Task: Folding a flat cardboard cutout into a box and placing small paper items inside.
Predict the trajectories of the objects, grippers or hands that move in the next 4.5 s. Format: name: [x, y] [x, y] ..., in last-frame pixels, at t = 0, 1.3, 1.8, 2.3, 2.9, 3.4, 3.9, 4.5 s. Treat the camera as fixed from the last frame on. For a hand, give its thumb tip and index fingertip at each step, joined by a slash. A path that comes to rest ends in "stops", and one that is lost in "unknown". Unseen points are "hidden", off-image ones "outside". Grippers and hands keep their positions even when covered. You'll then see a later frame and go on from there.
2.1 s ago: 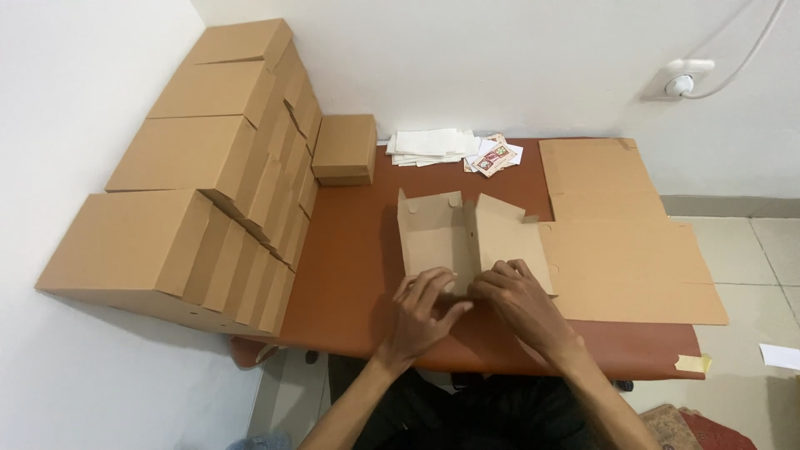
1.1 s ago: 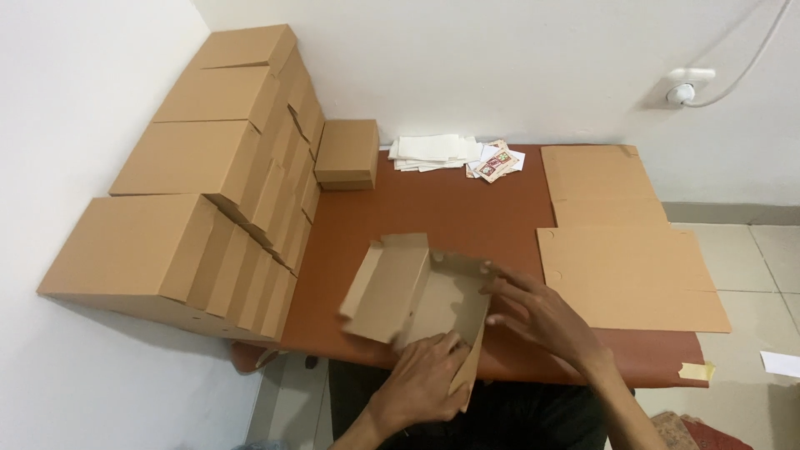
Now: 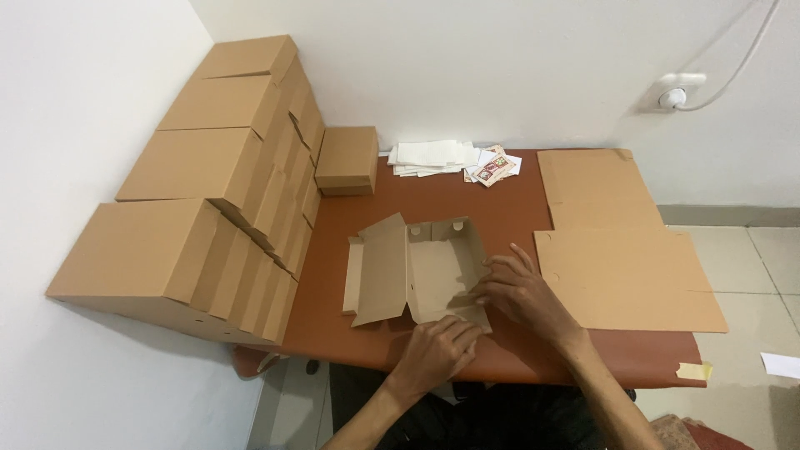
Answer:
brown cardboard box with hinged lid: [419, 271] [415, 257] [418, 253] [420, 248] [429, 248] stops
left hand: [471, 337]/[483, 327] [465, 298]/[465, 307] [469, 299]/[468, 304] [460, 297]/[462, 297] [458, 297]/[462, 300] [460, 296]/[460, 299] [459, 300]/[459, 303] [463, 303]/[461, 310]
right hand: [480, 296]/[475, 293] [476, 299]/[456, 294] [474, 294]/[474, 291] [475, 296]/[472, 292] [471, 297]/[468, 291] [481, 298]/[460, 290] [475, 302]/[461, 293] [474, 318]/[459, 297]

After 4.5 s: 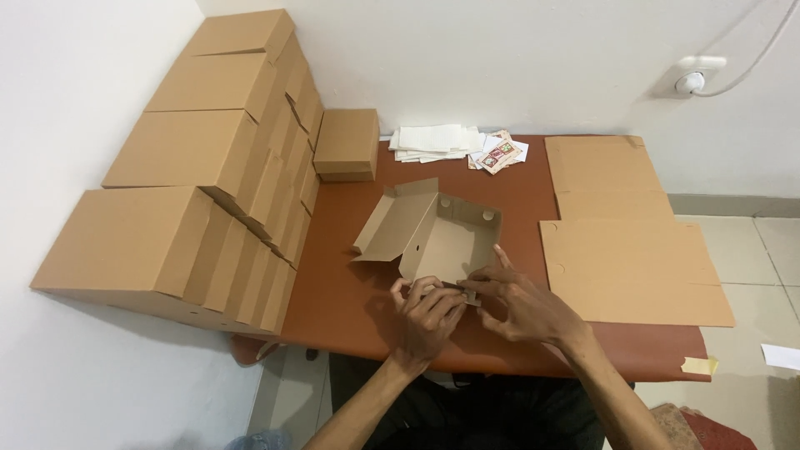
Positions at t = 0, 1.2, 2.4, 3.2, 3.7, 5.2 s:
left hand: [465, 295]/[463, 302] [462, 292]/[464, 295] [462, 295]/[467, 304] [420, 285]/[431, 278] [432, 277]/[439, 269] [459, 298]/[459, 278]
right hand: [477, 311]/[462, 289] [479, 298]/[463, 285] [480, 297]/[466, 288] [458, 301]/[453, 290] [462, 286]/[463, 287] [457, 281]/[460, 276]

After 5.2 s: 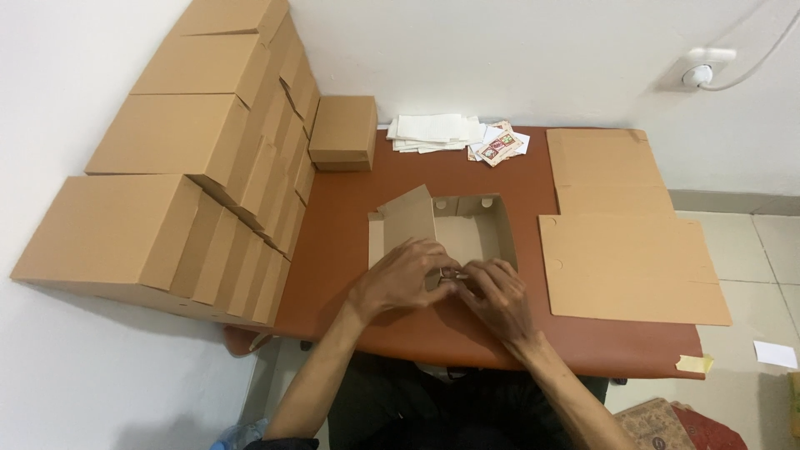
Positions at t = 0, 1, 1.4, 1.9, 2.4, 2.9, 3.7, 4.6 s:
brown cardboard box with hinged lid: [444, 238] [444, 233] [447, 241] [436, 232] [412, 207] [414, 190] stops
left hand: [456, 294]/[456, 274] [408, 264]/[422, 251] [364, 208]/[361, 200] [402, 179]/[412, 140] [438, 149]/[447, 123] [467, 219]/[473, 217] [460, 216]/[466, 222] [460, 217]/[464, 223]
right hand: [454, 277]/[458, 271] [460, 294]/[452, 286] [495, 232]/[497, 207] [505, 211]/[496, 144] [477, 236]/[468, 216] [486, 210]/[487, 197] [476, 211]/[468, 205] [472, 215]/[466, 212]

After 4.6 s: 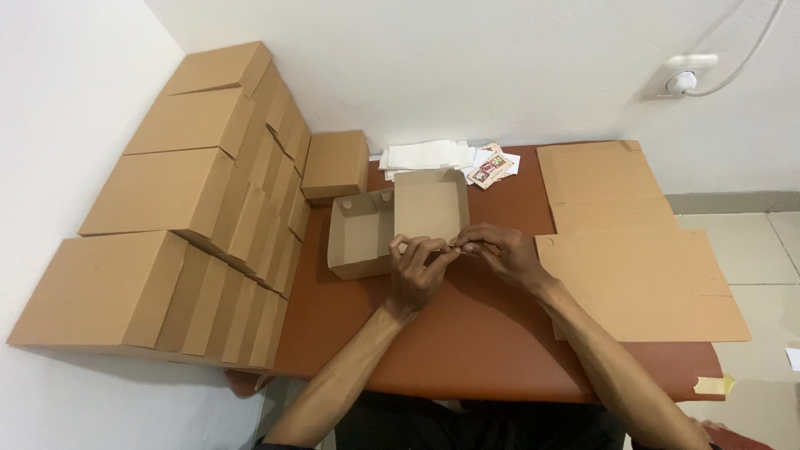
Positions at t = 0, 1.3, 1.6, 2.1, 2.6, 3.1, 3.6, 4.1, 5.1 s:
brown cardboard box with hinged lid: [398, 221] [415, 227] [443, 229] [506, 218] [495, 208] [492, 208] [485, 204] [441, 223] [430, 225]
small printed card: [490, 169] [490, 169] [490, 169] [490, 169] [490, 169] [490, 169] [490, 169] [490, 169] [508, 152]
left hand: [451, 247]/[456, 253] [443, 292]/[427, 263] [418, 285]/[421, 272] [441, 252]/[448, 242] [437, 246]/[444, 243] [439, 261]/[448, 247] [445, 259]/[444, 253] [372, 222]/[377, 228] [369, 220]/[362, 212]
right hand: [463, 244]/[456, 242] [500, 223]/[495, 193] [533, 229]/[506, 215] [464, 257]/[459, 257] [458, 253]/[456, 253] [454, 253]/[453, 256] [450, 251]/[450, 251] [477, 226]/[478, 212] [515, 170]/[520, 159]

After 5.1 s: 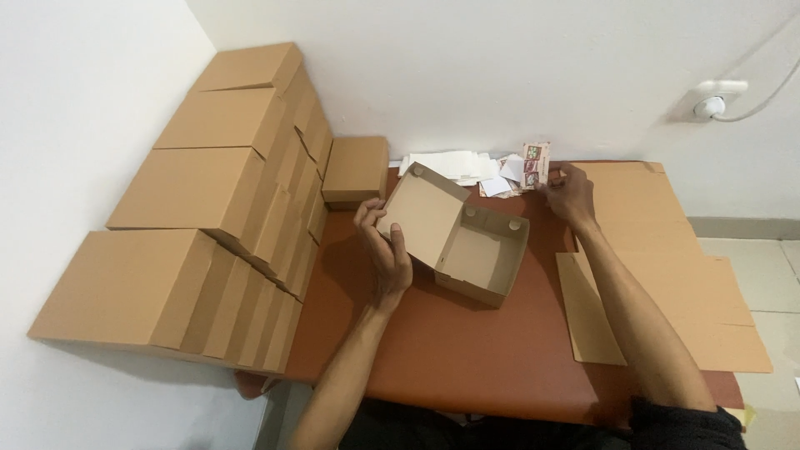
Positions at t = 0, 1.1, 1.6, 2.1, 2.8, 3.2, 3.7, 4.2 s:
brown cardboard box with hinged lid: [455, 235] [451, 233] [451, 232] [452, 231] [474, 244] [481, 239] [487, 251] [484, 255]
small printed card: [535, 165] [494, 272] [494, 272] [494, 272] [494, 272] [494, 272] hidden hidden
white folded paper napkin: [444, 162] [440, 165] [476, 134] [470, 257] [476, 284] [476, 284] hidden hidden
left hand: [393, 226]/[387, 218] [392, 231]/[384, 218] [391, 232]/[385, 218] [393, 233]/[387, 219] [432, 250]/[413, 215] [425, 230]/[415, 229] [431, 257]/[442, 235] [453, 303]/[436, 250]
right hand: [537, 184]/[542, 172] [463, 184]/[457, 166] [496, 136]/[500, 136] [486, 281]/[483, 272] [494, 216]/[493, 198] [527, 213]/[520, 206] [527, 243]/[521, 226] [527, 288]/[505, 221]

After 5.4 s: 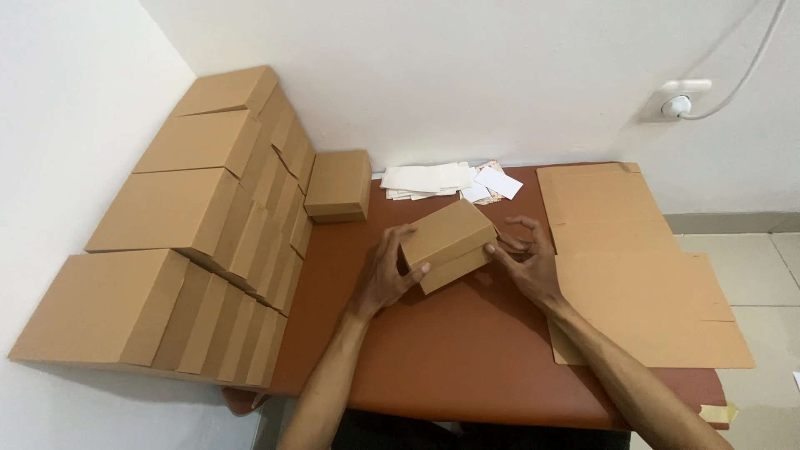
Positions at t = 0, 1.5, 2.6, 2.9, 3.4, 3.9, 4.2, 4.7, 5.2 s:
brown cardboard box with hinged lid: [449, 244] [326, 159] stops
flat cardboard cutout: [631, 262] [633, 265] [626, 269] [618, 269] [732, 193] [637, 237] [594, 256] [472, 278] [446, 248]
left hand: [431, 268]/[412, 232] [371, 199]/[349, 155] [418, 254]/[413, 227] [417, 256]/[412, 230] [414, 255]/[408, 222] [379, 256]/[437, 237] [367, 247]/[429, 233] [427, 267]/[426, 237] [419, 249]/[383, 213]
right hand: [488, 247]/[505, 218] [527, 260]/[544, 238] [611, 336]/[591, 323] [613, 317]/[608, 309] outside/[762, 148] unknown

